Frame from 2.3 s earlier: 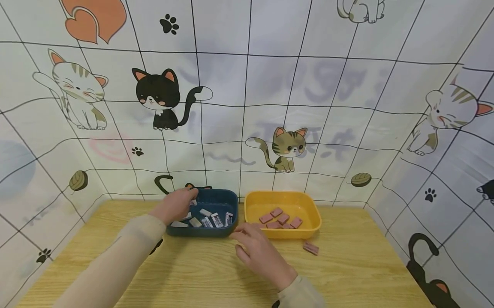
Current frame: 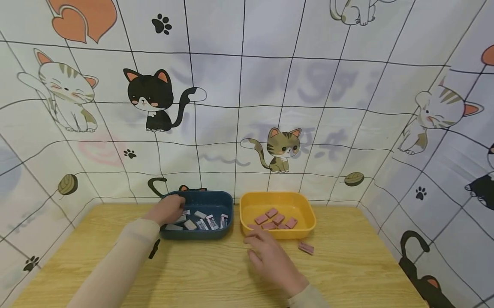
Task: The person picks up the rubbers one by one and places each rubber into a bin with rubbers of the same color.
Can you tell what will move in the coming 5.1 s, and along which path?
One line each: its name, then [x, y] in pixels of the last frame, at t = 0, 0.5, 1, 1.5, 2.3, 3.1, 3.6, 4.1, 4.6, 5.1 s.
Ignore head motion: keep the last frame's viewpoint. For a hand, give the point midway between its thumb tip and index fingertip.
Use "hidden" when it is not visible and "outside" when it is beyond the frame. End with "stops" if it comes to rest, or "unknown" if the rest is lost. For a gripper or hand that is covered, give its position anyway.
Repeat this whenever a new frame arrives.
left hand: [185, 210] [188, 210] [190, 215] [197, 220] [224, 236] [239, 254] [246, 259] [253, 262] [257, 263] [259, 263]
right hand: [248, 247] [264, 244] [282, 241] [298, 238] [307, 243] [307, 249] [310, 252] [311, 254] [311, 254] [311, 248]

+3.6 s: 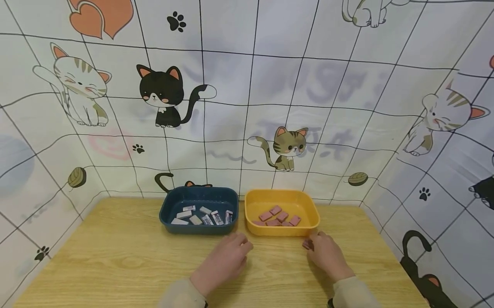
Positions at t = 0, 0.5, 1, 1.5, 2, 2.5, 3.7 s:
pink rubber: [306, 245] [309, 246] [310, 246] [311, 241] [310, 233] [305, 223] [294, 208]
left hand: [251, 254] [258, 258] [262, 258] [264, 258] [265, 256] [267, 255] [268, 253]
right hand: [314, 249] [314, 252] [314, 251] [315, 245] [314, 238] [309, 227] [300, 213]

